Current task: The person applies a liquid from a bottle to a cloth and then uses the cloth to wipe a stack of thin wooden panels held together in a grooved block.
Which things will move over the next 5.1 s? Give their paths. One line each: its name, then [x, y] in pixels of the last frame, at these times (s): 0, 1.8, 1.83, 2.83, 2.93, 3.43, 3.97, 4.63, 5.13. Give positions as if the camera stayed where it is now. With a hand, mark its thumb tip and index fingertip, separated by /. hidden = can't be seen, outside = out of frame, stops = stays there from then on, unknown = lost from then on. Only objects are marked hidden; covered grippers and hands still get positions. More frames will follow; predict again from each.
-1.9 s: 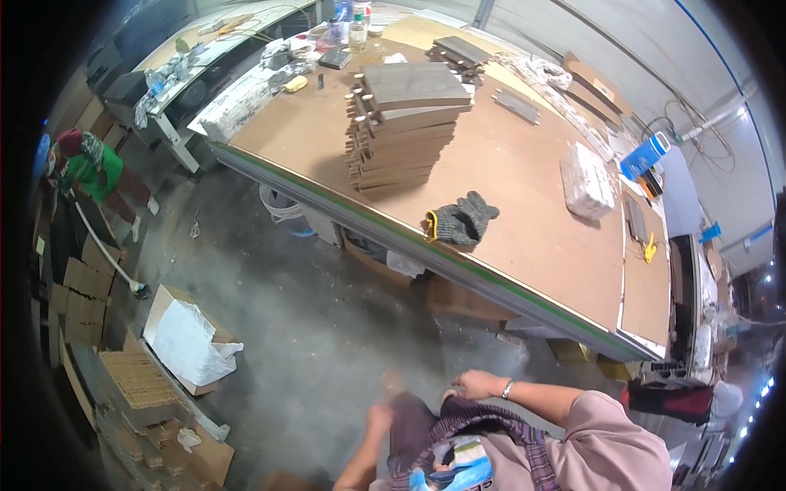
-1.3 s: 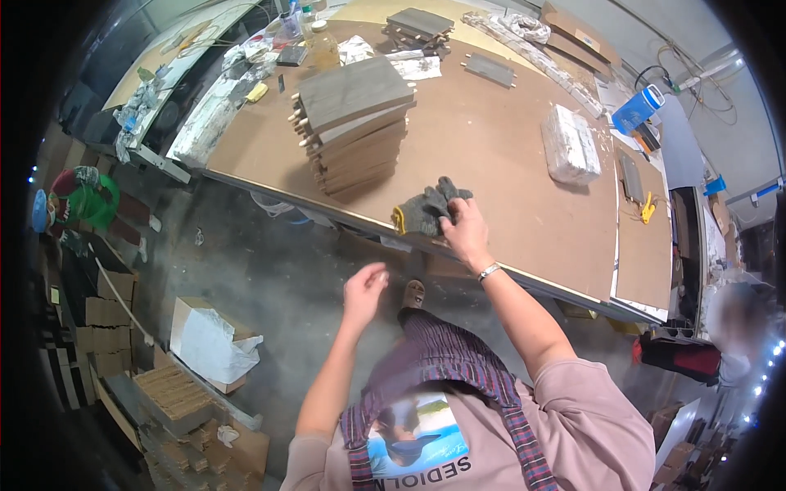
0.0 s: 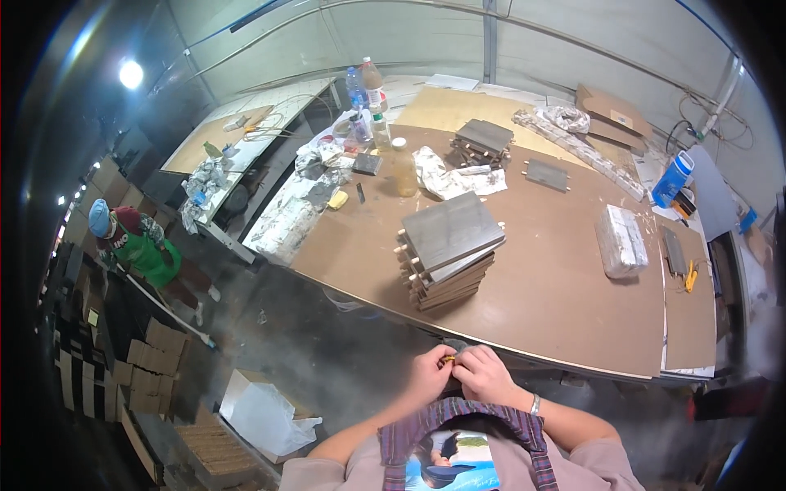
left hand: [451, 358]/[453, 351] [494, 368]/[490, 362] [494, 369]/[490, 363] [494, 358]/[483, 355] [490, 352]/[483, 343] [507, 375]/[508, 372] [501, 386]/[493, 383] [400, 318]/[408, 321] [412, 240]/[419, 244]
right hand: [464, 381]/[457, 372] [488, 299]/[475, 287] [484, 302]/[470, 290] [481, 314]/[483, 313] [481, 321]/[485, 321] [461, 332]/[461, 308] [498, 300]/[477, 296] [503, 302]/[502, 311] [465, 305]/[461, 297]

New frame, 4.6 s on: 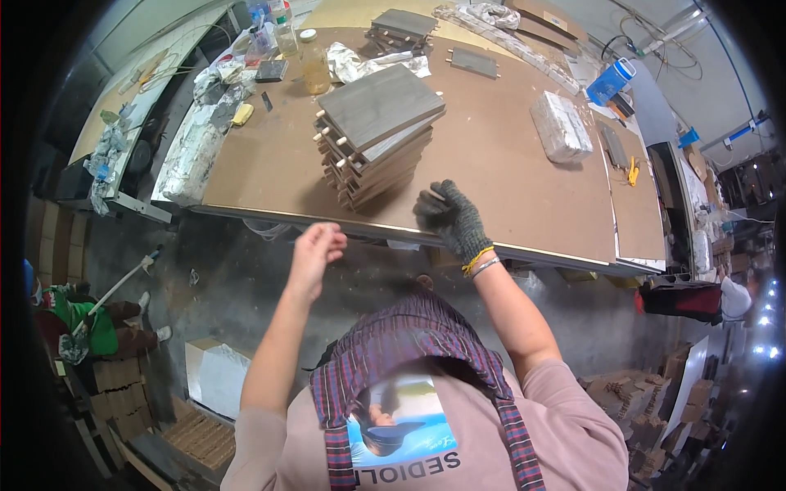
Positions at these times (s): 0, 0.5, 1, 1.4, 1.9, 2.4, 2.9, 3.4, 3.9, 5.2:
stack of grey wooden panels with dowels: [377, 133] [374, 143] [385, 154] [348, 164] [336, 164] [331, 151] [379, 149] [382, 129] [384, 128] [378, 137]
left hand: [330, 226]/[340, 228] [327, 139]/[336, 142] [360, 151]/[363, 162] [323, 186]/[328, 198] [314, 217]/[321, 232] [310, 199]/[322, 216] [344, 145]/[339, 146] [387, 114]/[380, 94] [380, 110]/[379, 75] [341, 97]/[335, 100]
right hand: [444, 186]/[445, 197] [400, 196]/[393, 189] [398, 185]/[393, 175] [391, 173]/[387, 166] [373, 135]/[369, 135] [367, 135]/[368, 133] [452, 176]/[429, 177] [367, 201]/[362, 202] [391, 192]/[384, 195] [410, 102]/[416, 89]

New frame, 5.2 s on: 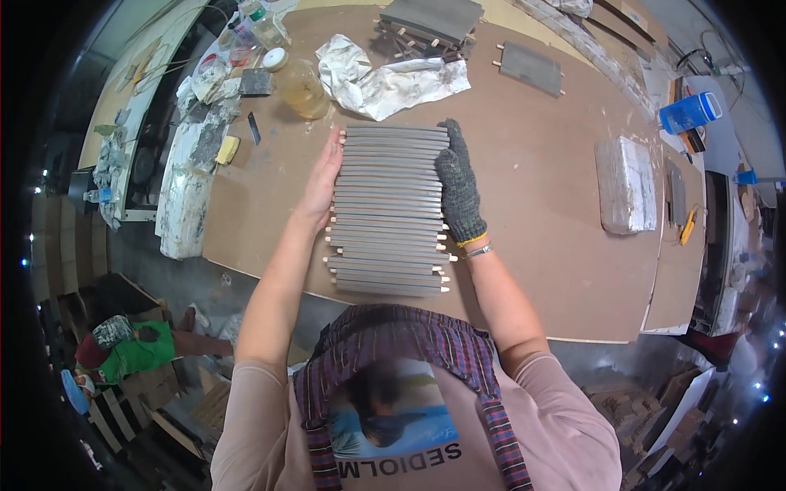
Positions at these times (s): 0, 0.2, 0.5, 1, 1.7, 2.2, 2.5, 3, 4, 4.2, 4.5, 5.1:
stained white cloth: [387, 82] [387, 82] [387, 82] [387, 82] [387, 82] [387, 82] [387, 82] [387, 82] [269, 98] [220, 155] [267, 193] [266, 187]
left hand: [340, 144]/[339, 131] [347, 146]/[341, 129] [317, 188]/[328, 172] [344, 216]/[351, 192] [300, 189]/[315, 169] [352, 140]/[357, 125] [304, 154]/[300, 140] [314, 128]/[317, 122] [202, 67]/[205, 65] [173, 101]/[177, 93] [225, 146]/[220, 135] [241, 183]/[237, 195]
right hand: [438, 156]/[449, 126] [437, 155]/[449, 125] [446, 157]/[452, 126] [457, 208]/[469, 180] [483, 157]/[487, 134] [443, 138]/[446, 119] [447, 140]/[448, 124] [462, 143]/[461, 125] [428, 141]/[450, 100] [384, 150]/[397, 100] [395, 160]/[414, 121] [407, 161]/[420, 125]

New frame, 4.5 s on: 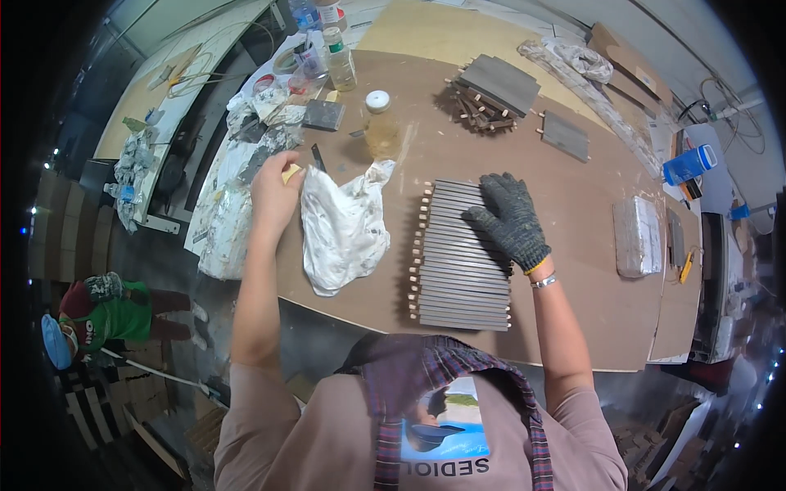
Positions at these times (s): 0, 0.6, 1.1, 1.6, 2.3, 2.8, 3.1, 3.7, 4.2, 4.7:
stained white cloth: [344, 227] [345, 221] [391, 178] [371, 205] stops
white-capped bottle of yellow liquid: [381, 126] [381, 126] [381, 126] [381, 127] [304, 203] [290, 211] [291, 209] [303, 208] stops
left hand: [303, 172]/[298, 160] [318, 212]/[310, 223] [321, 161]/[323, 169] [383, 146]/[366, 115] [307, 225]/[307, 187] [295, 213]/[301, 189] [293, 208]/[298, 186] [300, 205]/[308, 187] [302, 215]/[310, 194] [291, 211]/[297, 194]

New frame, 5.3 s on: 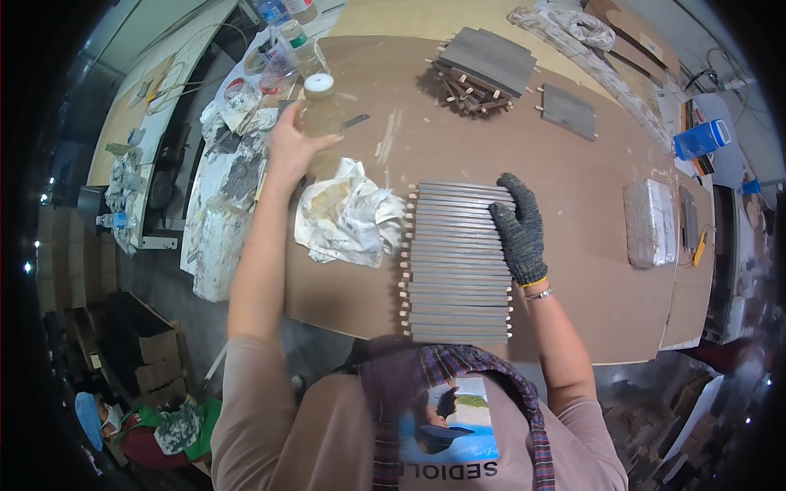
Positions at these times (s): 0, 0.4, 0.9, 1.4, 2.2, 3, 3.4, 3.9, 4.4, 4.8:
stained white cloth: [349, 216] [349, 216] [354, 219] [456, 201] [443, 187] [460, 226] [420, 220] [396, 277] [392, 297] [469, 279]
white-capped bottle of yellow liquid: [321, 123] [379, 109] stops
left hand: [336, 142]/[311, 107] [364, 144]/[347, 109] [322, 217]/[322, 208] [454, 243]/[470, 231] [421, 192]/[440, 183] [430, 244]/[451, 237] [388, 237]/[402, 230] [369, 266]/[378, 250] [361, 278]/[368, 261] [437, 306]/[467, 290]
right hand: [491, 208]/[503, 180] [492, 209]/[504, 181] [498, 205]/[505, 177] [496, 204]/[494, 183] [492, 199]/[490, 178] [500, 197]/[495, 179] [513, 206]/[516, 184] [476, 304]/[504, 255] [481, 331]/[520, 267] [468, 334]/[500, 272]

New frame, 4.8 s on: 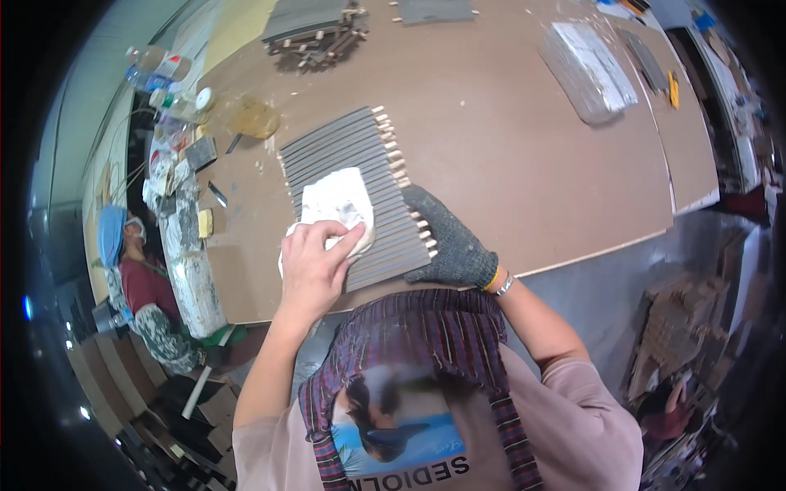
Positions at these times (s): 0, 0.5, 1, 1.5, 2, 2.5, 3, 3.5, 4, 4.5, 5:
stained white cloth: [332, 215] [350, 213] [355, 235] [360, 252] [358, 247] [353, 228] [305, 241] [288, 263] [283, 174] [319, 175] [313, 176]
left hand: [353, 255]/[369, 226] [370, 246]/[388, 221] [372, 271]/[397, 246] [376, 288]/[397, 267] [365, 290]/[386, 267] [351, 275]/[371, 247] [311, 273]/[328, 251] [278, 265]/[274, 240] [296, 214]/[305, 183] [328, 209]/[350, 190] [328, 208]/[352, 188]
right hand: [408, 271]/[411, 192] [404, 264]/[404, 198] [409, 253]/[405, 202] [413, 251]/[406, 203] [407, 268]/[409, 194] [408, 272]/[400, 185] [403, 265]/[396, 183] [405, 263]/[401, 186] [407, 280]/[406, 185] [380, 128]/[369, 108] [373, 144]/[365, 113]

